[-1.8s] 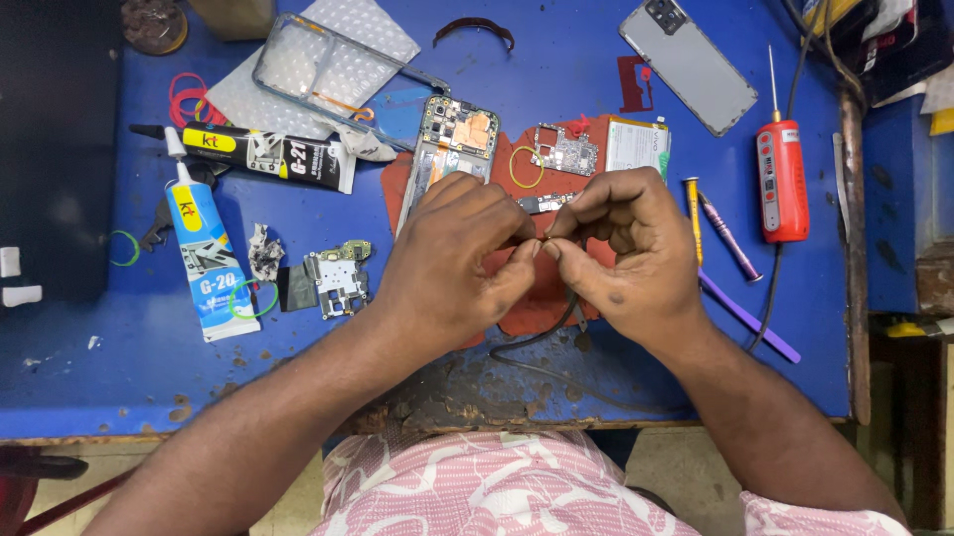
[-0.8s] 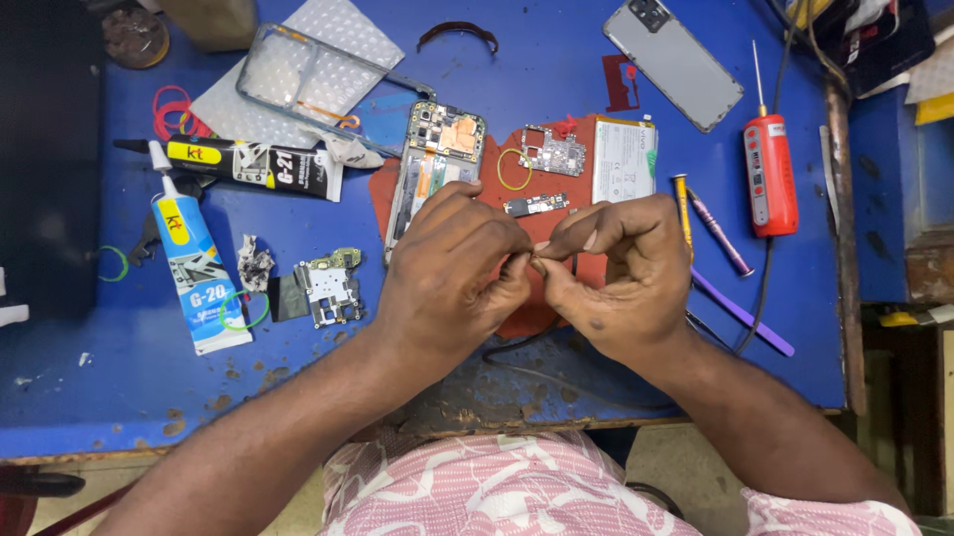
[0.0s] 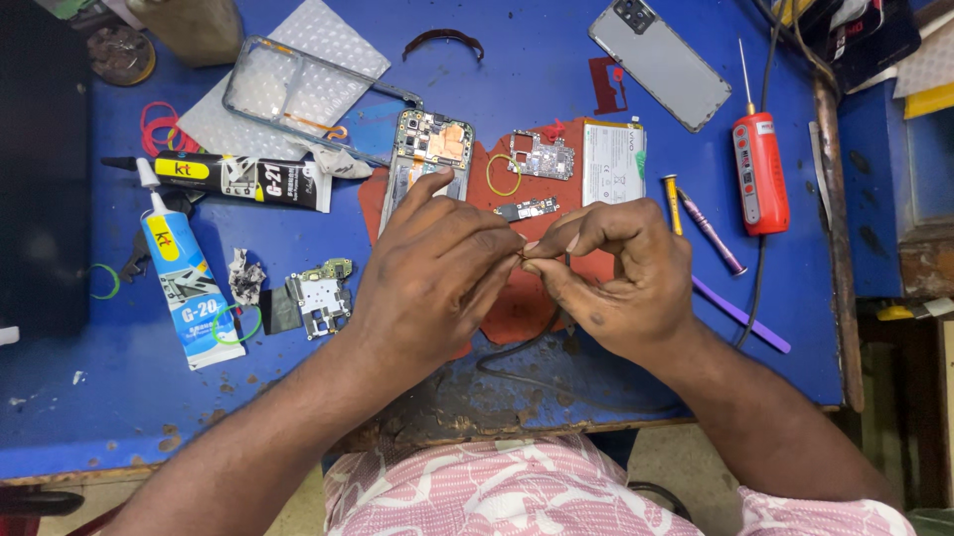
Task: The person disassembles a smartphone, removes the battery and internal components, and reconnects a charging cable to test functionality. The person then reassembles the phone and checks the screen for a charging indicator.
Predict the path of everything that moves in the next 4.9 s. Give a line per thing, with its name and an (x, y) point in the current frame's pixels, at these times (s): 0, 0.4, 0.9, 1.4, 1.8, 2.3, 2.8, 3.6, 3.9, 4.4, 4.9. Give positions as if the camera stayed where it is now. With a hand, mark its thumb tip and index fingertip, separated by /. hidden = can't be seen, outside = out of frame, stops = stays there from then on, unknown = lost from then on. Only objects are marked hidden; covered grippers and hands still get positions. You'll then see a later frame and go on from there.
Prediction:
orange flex ribbon cable: (522, 256) (521, 263) (529, 236) (512, 258) (529, 241) (533, 240) (533, 238) (515, 249) (515, 249) (521, 258) (523, 254)
left hand: (513, 265)/(514, 247) (509, 272)/(507, 262) (477, 242)/(475, 234) (503, 269)/(495, 257) (497, 253)/(492, 247) (499, 254)/(482, 249) (483, 250)/(479, 236) (498, 261)/(492, 244) (505, 262)/(499, 241) (510, 274)/(507, 256) (505, 272)/(498, 256)
right hand: (537, 257)/(586, 236) (538, 264)/(581, 241) (580, 240)/(648, 221) (528, 265)/(536, 242) (559, 245)/(569, 240) (563, 244)/(573, 236) (555, 248)/(565, 239) (532, 258)/(538, 229) (531, 251)/(532, 235) (534, 253)/(538, 243) (533, 253)/(533, 230)

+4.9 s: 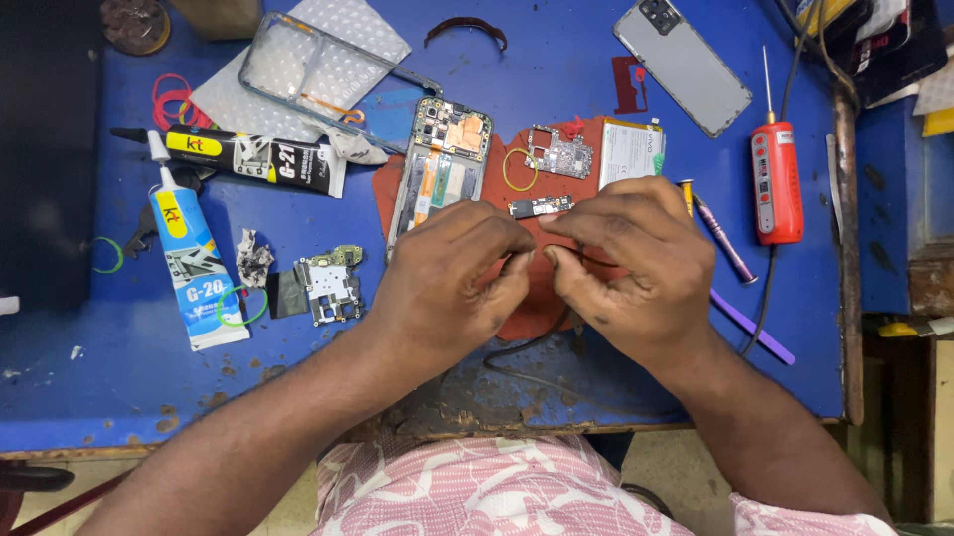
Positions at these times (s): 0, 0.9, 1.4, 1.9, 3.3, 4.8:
orange flex ribbon cable: (546, 249) (548, 257) (568, 250) (539, 253) (531, 235) (529, 198)
left hand: (527, 266)/(522, 249) (540, 273)/(530, 264) (523, 259)/(522, 240) (516, 256)/(513, 246) (503, 227)/(497, 233) (468, 188)/(459, 201)
right hand: (555, 247)/(557, 225) (546, 250)/(569, 249) (554, 250)/(567, 235) (553, 266)/(560, 254) (555, 248)/(557, 245) (603, 209)/(597, 199)

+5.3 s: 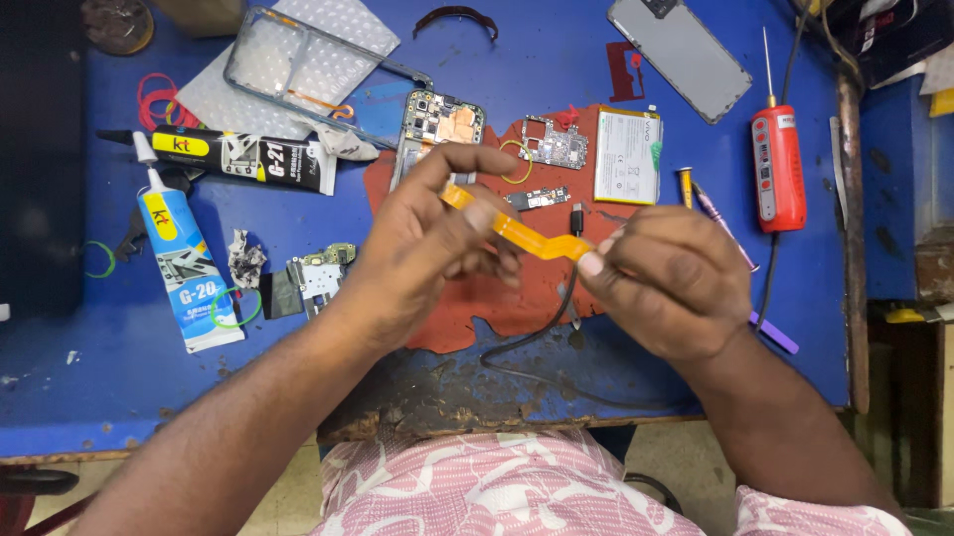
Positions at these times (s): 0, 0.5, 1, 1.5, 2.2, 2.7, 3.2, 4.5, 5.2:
orange flex ribbon cable: (517, 232) (486, 212) (483, 211) (479, 215) (491, 240) (495, 244) (499, 243) (551, 212) (556, 222)
left hand: (491, 214)/(502, 165) (492, 213)/(459, 142) (495, 214)/(458, 147) (489, 216)/(455, 151) (513, 242)/(482, 176) (514, 246)/(484, 180) (514, 246)/(492, 183) (513, 291)/(518, 267) (507, 309)/(538, 274)
right hand: (577, 254)/(587, 260) (582, 222)/(599, 182) (559, 233)/(558, 184) (555, 233)/(551, 190) (557, 237)/(567, 195) (560, 238)/(566, 203) (560, 236)/(565, 203) (603, 197)/(598, 168) (587, 206)/(607, 168)

